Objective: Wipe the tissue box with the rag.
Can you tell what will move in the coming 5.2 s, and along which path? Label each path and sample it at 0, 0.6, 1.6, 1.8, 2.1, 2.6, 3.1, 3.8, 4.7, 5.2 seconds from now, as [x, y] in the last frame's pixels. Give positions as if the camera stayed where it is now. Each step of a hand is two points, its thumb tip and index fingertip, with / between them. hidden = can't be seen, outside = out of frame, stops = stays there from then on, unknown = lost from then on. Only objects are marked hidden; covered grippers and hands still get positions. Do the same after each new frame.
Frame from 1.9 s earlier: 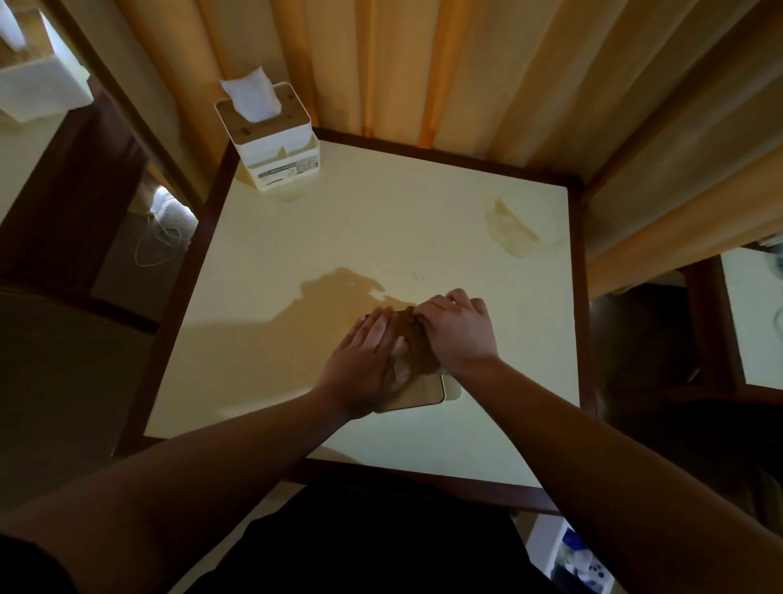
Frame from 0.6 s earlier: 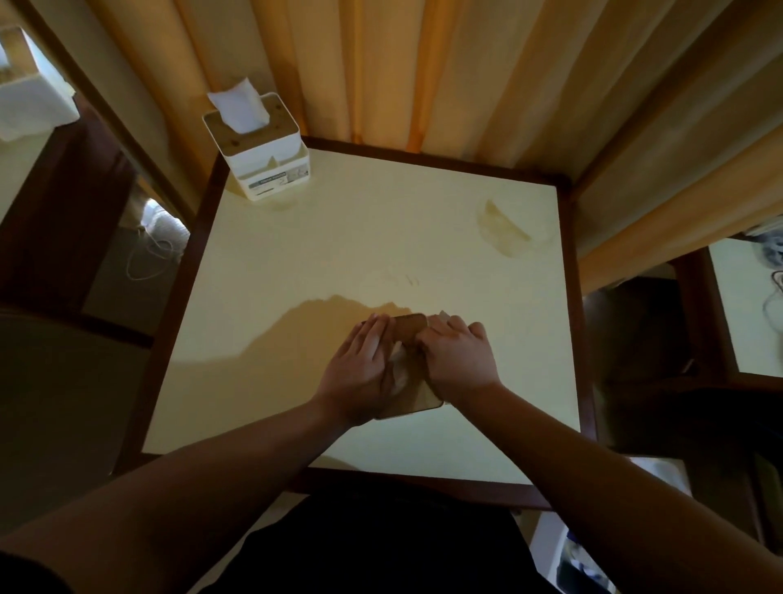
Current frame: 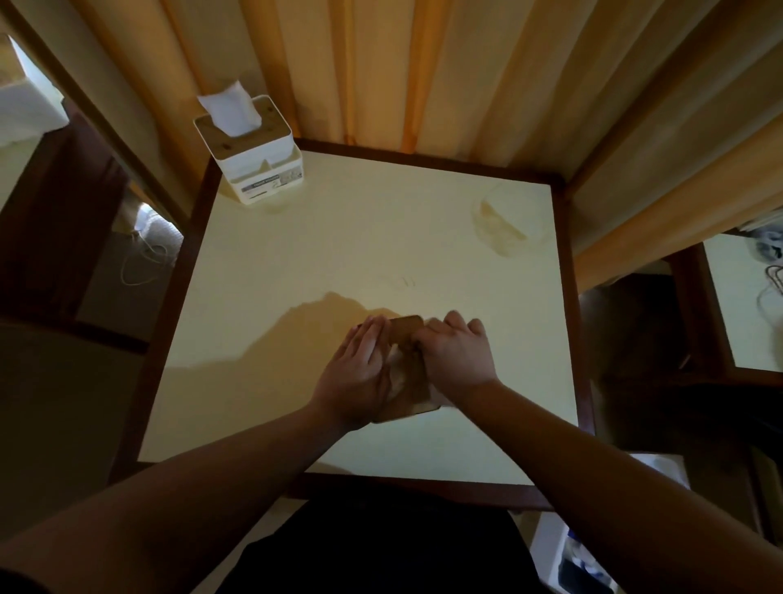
white tissue box with wooden lid: [395, 371] [394, 370] [401, 370] [410, 367] stops
brown rag: [433, 374] [444, 383] [462, 402] [493, 385] [496, 364] [452, 368] [440, 365] [444, 379] [448, 371] [435, 341]
left hand: [392, 364]/[384, 325] [385, 367]/[383, 323] [393, 364]/[382, 320] [420, 367]/[397, 318] [421, 358]/[397, 322] stops
right hand: [427, 353]/[422, 351] [436, 404]/[430, 394] [468, 394]/[461, 383] [500, 347]/[491, 355] [490, 335]/[480, 345] [467, 346]/[460, 330] [446, 354]/[446, 328] [446, 378]/[450, 346] [453, 362]/[441, 339] [442, 338]/[434, 316]

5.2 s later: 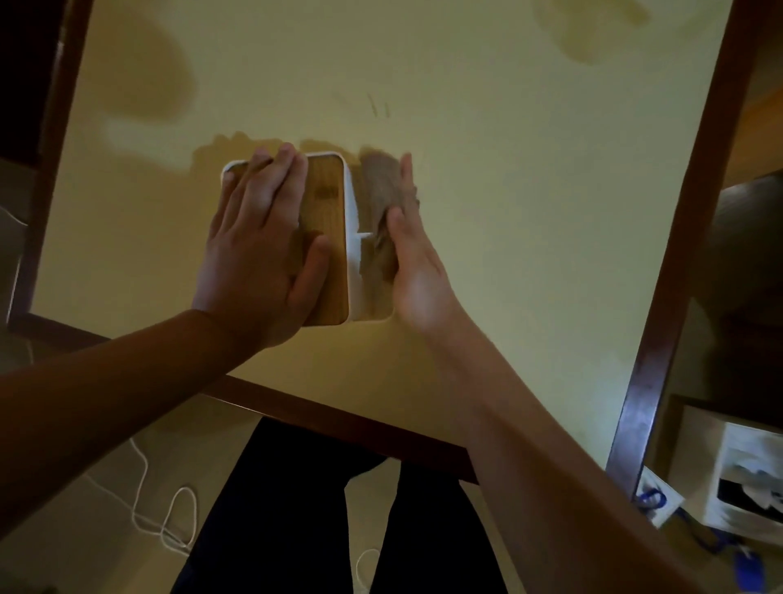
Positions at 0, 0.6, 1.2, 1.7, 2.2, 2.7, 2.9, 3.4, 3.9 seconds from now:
white tissue box with wooden lid: [306, 240] [304, 237] [309, 241] [317, 245] [312, 236] [298, 223] [302, 233] [302, 236] [302, 240]
brown rag: [383, 211] [386, 279] [384, 185] [397, 263] [391, 239] [383, 238] [386, 265] [385, 177] [389, 294]
left hand: [322, 229]/[289, 159] [317, 228]/[283, 157] [324, 232]/[295, 160] [330, 240]/[309, 163] [317, 252]/[358, 185] [327, 198]/[288, 124] [339, 217]/[316, 138] [345, 220]/[320, 141] [345, 228]/[325, 149]
right hand: [382, 204]/[398, 168] [387, 265]/[399, 221] [396, 178]/[398, 152] [403, 261]/[426, 215] [401, 220]/[385, 190] [387, 228]/[382, 181] [378, 253]/[383, 210] [365, 166]/[365, 122] [378, 283]/[385, 237]

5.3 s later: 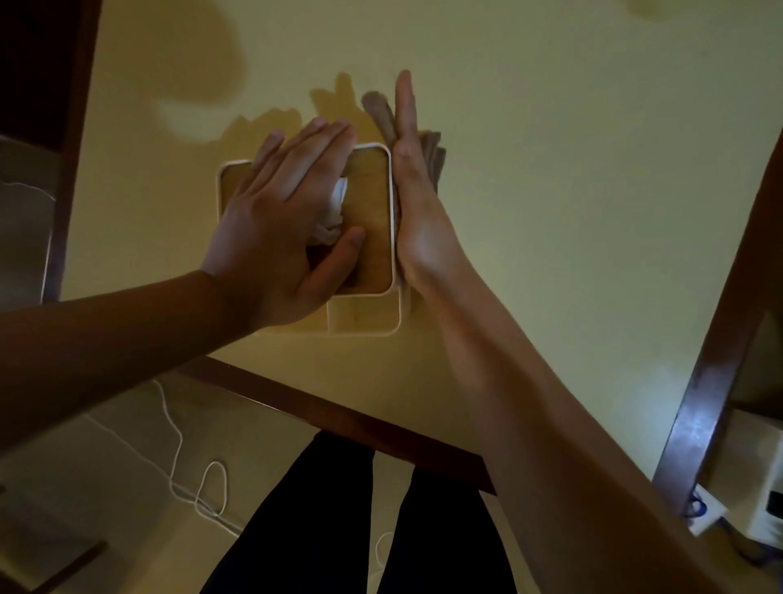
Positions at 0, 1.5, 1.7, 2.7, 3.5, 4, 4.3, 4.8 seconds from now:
white tissue box with wooden lid: [312, 236] [317, 252] [330, 234] [344, 236] stops
brown rag: [410, 149] [421, 280] [435, 231] [439, 292] [433, 185] [436, 289] [435, 178] [428, 316]
left hand: [359, 221]/[338, 131] [362, 249]/[367, 150] [365, 248]/[394, 151] [413, 267]/[346, 118] [414, 248]/[348, 126] [405, 249]/[345, 129] [412, 250]/[345, 129] [406, 250]/[345, 128]
right hand: [381, 128]/[388, 84] [390, 281]/[416, 223] [425, 218]/[449, 167] [436, 288]/[432, 231] [401, 151]/[403, 101] [420, 280]/[425, 222] [398, 147]/[412, 104] [421, 302]/[426, 242]

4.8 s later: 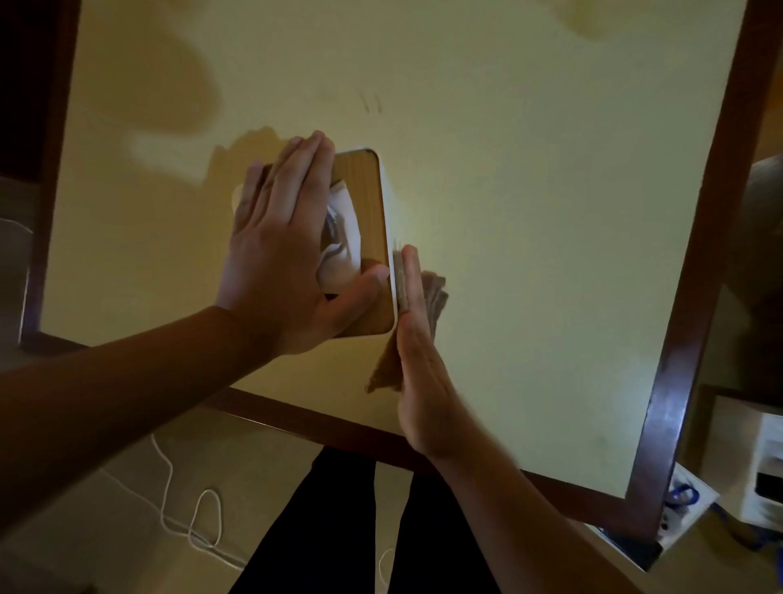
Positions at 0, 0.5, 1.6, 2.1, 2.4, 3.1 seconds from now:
white tissue box with wooden lid: [321, 245] [319, 244] [321, 241] [319, 245] [321, 249] [308, 269]
brown rag: [406, 318] [398, 161] [396, 145] [417, 276] [422, 223] [417, 316]
left hand: [381, 256]/[316, 146] [386, 254]/[318, 149] [387, 254]/[315, 146] [378, 265]/[321, 144] [361, 306]/[372, 167] [378, 311]/[317, 177]
right hand: [399, 305]/[400, 249] [354, 137]/[359, 91] [356, 129]/[372, 100] [391, 267]/[395, 210] [416, 204]/[415, 155] [402, 305]/[398, 249]

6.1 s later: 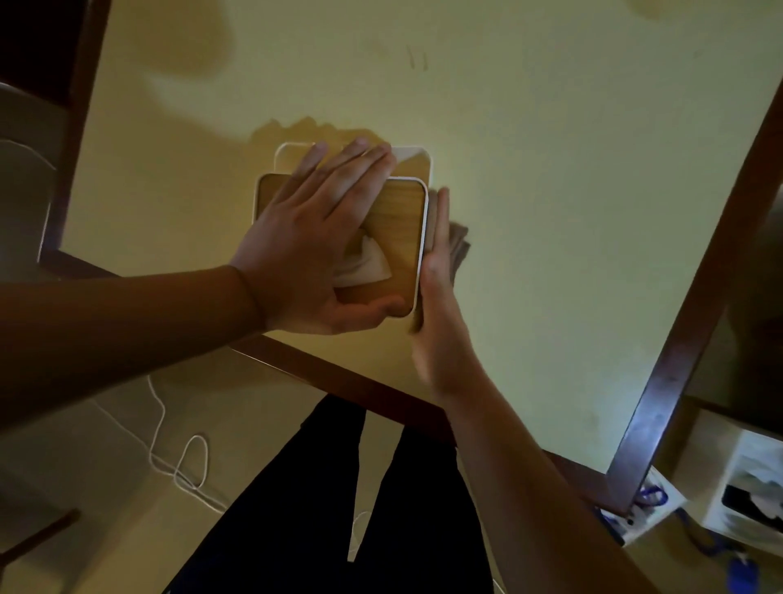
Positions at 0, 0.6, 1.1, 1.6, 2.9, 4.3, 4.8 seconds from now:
white tissue box with wooden lid: [345, 233] [342, 231] [337, 228] [326, 225] [275, 173] [283, 157] [224, 140]
brown rag: [440, 254] [446, 206] [445, 219] [429, 260] [489, 291] [484, 300] [484, 300]
left hand: [407, 292]/[372, 153] [404, 290]/[373, 156] [404, 293]/[376, 149] [391, 280]/[382, 154] [249, 232]/[339, 193] [326, 180]/[326, 76] [206, 135]/[210, 43]
right hand: [427, 242]/[437, 193] [423, 190]/[446, 148] [412, 205]/[434, 167] [405, 258]/[437, 208] [432, 326]/[454, 286] [349, 227]/[407, 147] [225, 197]/[266, 87]

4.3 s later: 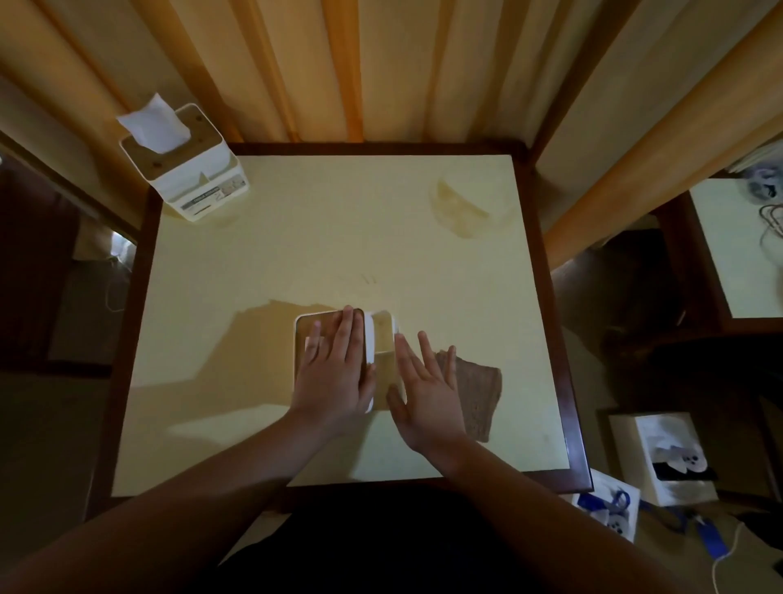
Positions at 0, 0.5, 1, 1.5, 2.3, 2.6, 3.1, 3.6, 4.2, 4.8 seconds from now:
white tissue box with wooden lid: [343, 360] [320, 364] [290, 367] [305, 363] [313, 363] stops
brown rag: [472, 393] [472, 393] [472, 393] [459, 391] [375, 392] [356, 380] [347, 353] [355, 344] [350, 365] [354, 359]
left hand: [371, 364]/[354, 315] [302, 364]/[291, 318] [275, 356]/[259, 316] [321, 354]/[317, 318] [320, 352]/[312, 311] [316, 348]/[312, 311] [321, 346]/[318, 303] stops
right hand: [391, 383]/[402, 334] [340, 392]/[346, 335] [337, 388]/[340, 333] [442, 436]/[447, 411] [376, 374]/[376, 383] [359, 363]/[345, 362] [342, 364]/[349, 326] [338, 343]/[341, 320] [340, 379]/[345, 343] [343, 370]/[346, 344]

